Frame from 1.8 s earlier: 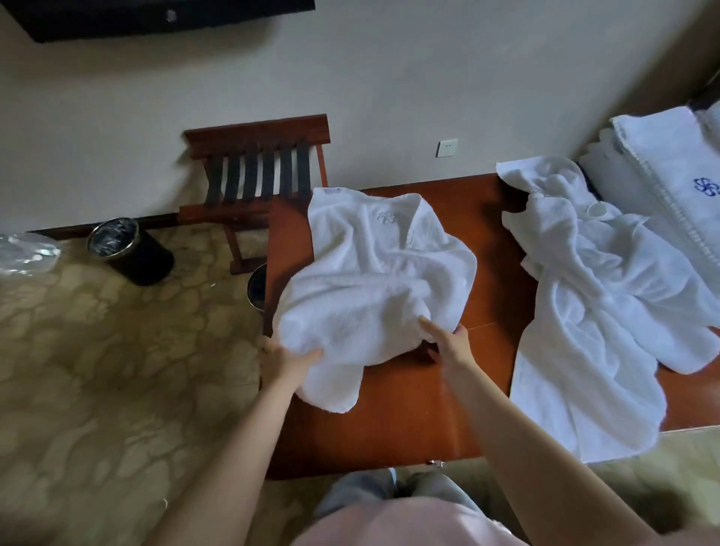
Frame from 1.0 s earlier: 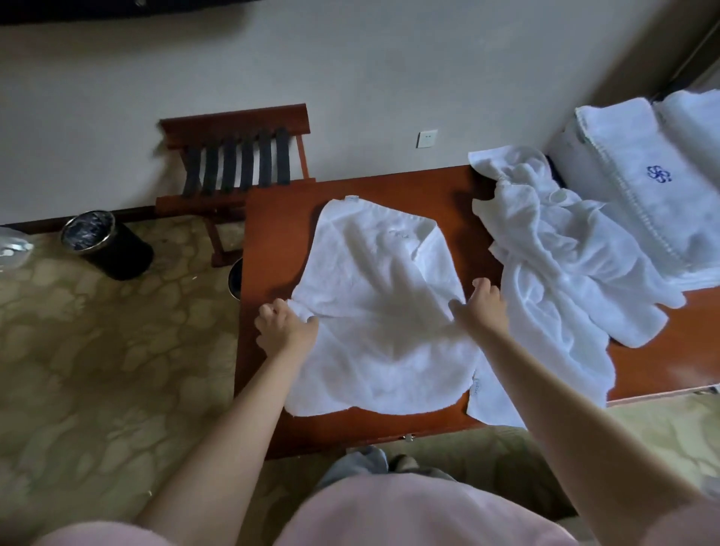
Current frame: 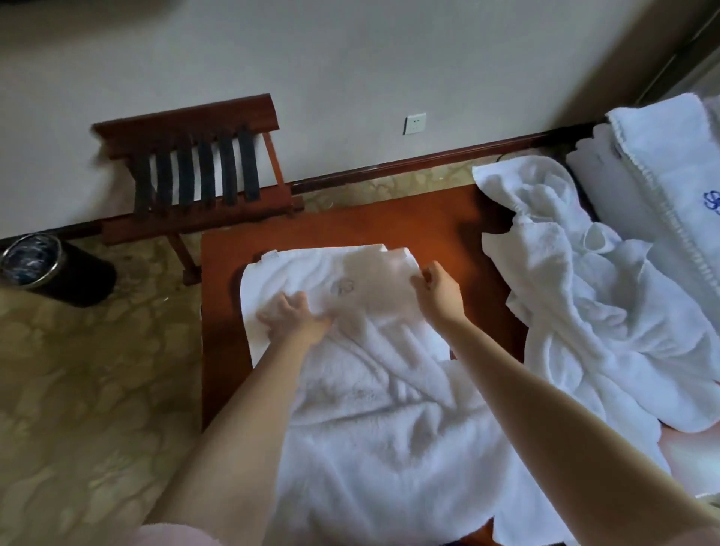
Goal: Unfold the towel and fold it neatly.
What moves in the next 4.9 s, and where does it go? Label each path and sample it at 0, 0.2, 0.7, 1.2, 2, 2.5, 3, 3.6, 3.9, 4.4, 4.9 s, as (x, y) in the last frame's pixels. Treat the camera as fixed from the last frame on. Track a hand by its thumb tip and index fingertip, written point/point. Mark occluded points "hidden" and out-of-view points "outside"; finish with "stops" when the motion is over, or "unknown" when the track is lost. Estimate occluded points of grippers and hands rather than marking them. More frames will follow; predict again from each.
white towel with purple flower emblem: (371, 394) (382, 385) (374, 380) (373, 385) (367, 371) (358, 344) (362, 341) (355, 364) (362, 373) (413, 475) outside
left hand: (336, 309)/(301, 292) (325, 304)/(297, 287) (323, 301)/(290, 273) (313, 343)/(307, 342) (351, 523)/(339, 466) (306, 364)/(294, 350) (269, 368)/(269, 367) (286, 372)/(283, 383) (270, 376)/(273, 381) (217, 461)/(230, 429) outside
right hand: (417, 280)/(422, 288) (432, 228)/(438, 225) (398, 276)/(401, 248) (384, 329)/(381, 312) (397, 475)/(398, 469) (396, 354)/(399, 330) (332, 421)/(365, 370) (431, 380)/(430, 381) (480, 377)/(482, 378) (643, 391)/(615, 382) outside

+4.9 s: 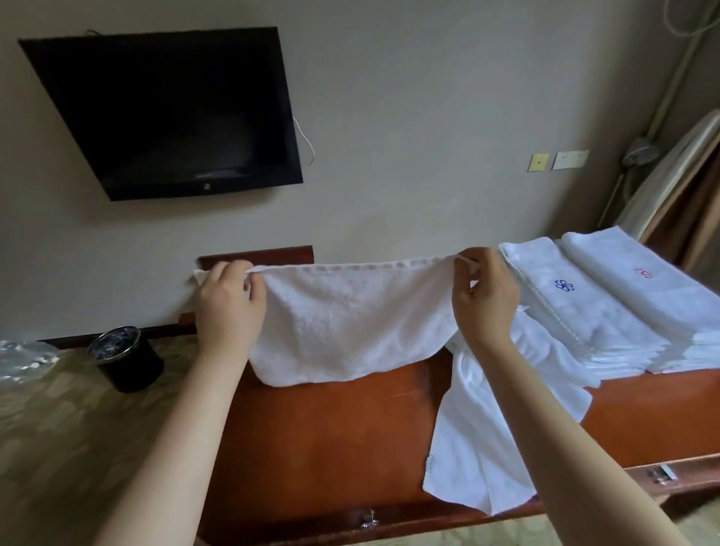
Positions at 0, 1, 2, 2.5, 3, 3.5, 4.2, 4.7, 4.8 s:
white towel with purple flower emblem: (351, 319) (346, 345) (351, 360) (348, 362) (345, 366) (344, 363) (344, 355) stops
left hand: (244, 273)/(246, 269) (281, 299)/(278, 304) (296, 311)/(292, 310) (328, 324)/(322, 310) (294, 320)/(284, 320) (285, 320)/(277, 324) (286, 312)/(285, 309) (284, 317)/(279, 316) (285, 317)/(278, 312)
right hand: (467, 259)/(462, 260) (402, 287)/(404, 287) (391, 302)/(394, 296) (363, 316)/(368, 304) (331, 315)/(331, 310) (303, 317)/(308, 317) (305, 309)/(304, 315) stops

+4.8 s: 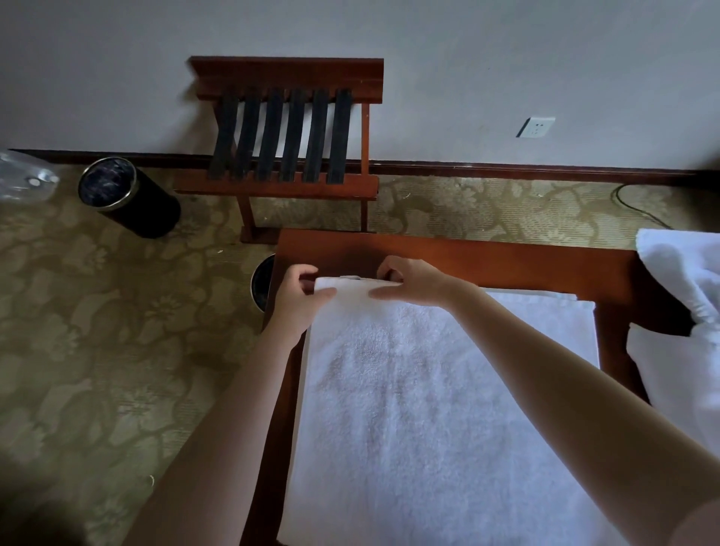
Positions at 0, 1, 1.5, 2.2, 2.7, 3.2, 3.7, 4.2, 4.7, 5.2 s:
white towel with purple flower emblem: (439, 411) (447, 416) (447, 413) (453, 412) (452, 411) (451, 419) (451, 419) (451, 431) (465, 434) (457, 367)
left hand: (334, 289)/(322, 274) (433, 312)/(414, 282) (400, 287)/(396, 291) (504, 309)/(487, 290) (501, 308)/(487, 289) (436, 377)/(431, 365) (393, 484)/(381, 458) outside/(329, 542) (309, 485)/(318, 477) (336, 311)/(341, 300)
right hand: (369, 288)/(379, 285) (558, 291)/(555, 298) (568, 296)/(561, 295) (547, 309)/(557, 293) (535, 295)/(548, 288) (464, 397)/(460, 368) (530, 502)/(533, 474) outside (611, 524)/(608, 513) (578, 333)/(585, 337)

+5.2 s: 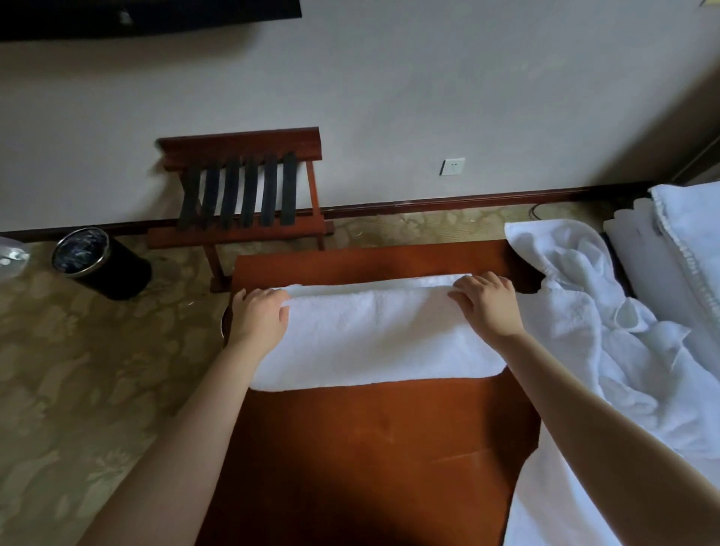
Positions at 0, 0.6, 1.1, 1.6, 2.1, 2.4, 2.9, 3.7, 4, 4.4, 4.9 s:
white towel with purple flower emblem: (377, 334) (375, 330) (371, 325) (371, 325) (375, 341) (372, 286) (369, 343) (372, 399) stops
left hand: (280, 304)/(284, 297) (287, 288)/(285, 289) (338, 295)/(336, 276) (345, 301)/(335, 281) (318, 314)/(311, 307) (303, 279)/(287, 270) (283, 358)/(295, 355) (360, 417)/(350, 373) (379, 437)/(359, 372) (376, 441)/(354, 363) (374, 451)/(355, 365)
right hand: (455, 293)/(462, 296) (440, 276)/(449, 277) (394, 299)/(395, 281) (419, 294)/(424, 272) (414, 303)/(422, 291) (429, 263)/(436, 246) (460, 351)/(434, 339) (428, 403)/(429, 362) (464, 394)/(481, 364) (482, 350)/(498, 364) (501, 349)/(512, 362)

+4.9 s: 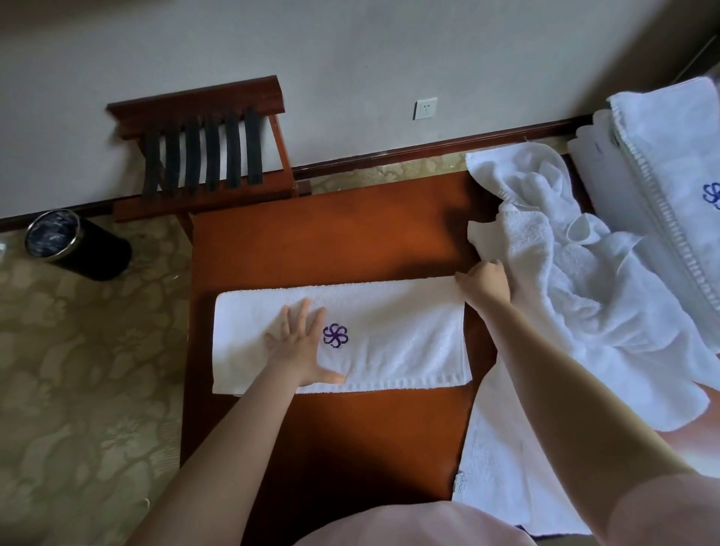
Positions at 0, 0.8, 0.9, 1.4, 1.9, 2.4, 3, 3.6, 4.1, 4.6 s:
white towel with purple flower emblem: (340, 335) (336, 336) (337, 336) (340, 333) (343, 334) (334, 338) (551, 329) outside outside outside
left hand: (343, 382)/(321, 308) (355, 386)/(321, 309) (355, 385)/(321, 309) (286, 342)/(260, 319) (259, 334)/(224, 328) (252, 328)/(212, 288) (429, 278)/(408, 225) outside outside outside
right hand: (463, 278)/(471, 289) (457, 351)/(469, 363) (462, 351)/(473, 361) (423, 330)/(460, 321) (427, 325)/(449, 325) (423, 313)/(446, 303) (702, 326)/outside outside outside outside

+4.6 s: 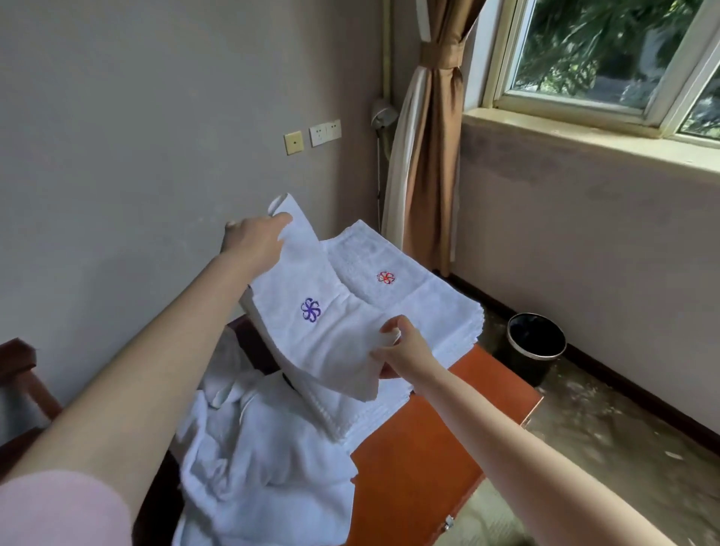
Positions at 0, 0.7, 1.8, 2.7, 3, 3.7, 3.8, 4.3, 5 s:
white towel with purple flower emblem: (316, 308) (317, 319) (322, 317) (318, 338) (318, 338) (316, 324) (316, 324) stops
left hand: (275, 235)/(283, 221) (301, 255)/(310, 247) (287, 267)/(275, 227) (252, 289)/(246, 286) (253, 289)/(233, 296) (318, 354)/(289, 373) (325, 369)/(298, 383) (330, 381)/(302, 388) (338, 388)/(329, 369)
right hand: (377, 353)/(382, 334) (365, 389)/(372, 379) (309, 254)/(304, 240) (293, 264)/(292, 249) (297, 268)/(294, 250) (348, 342)/(354, 303) (357, 347)/(360, 307) (369, 343)/(365, 312) (373, 349)/(359, 339)

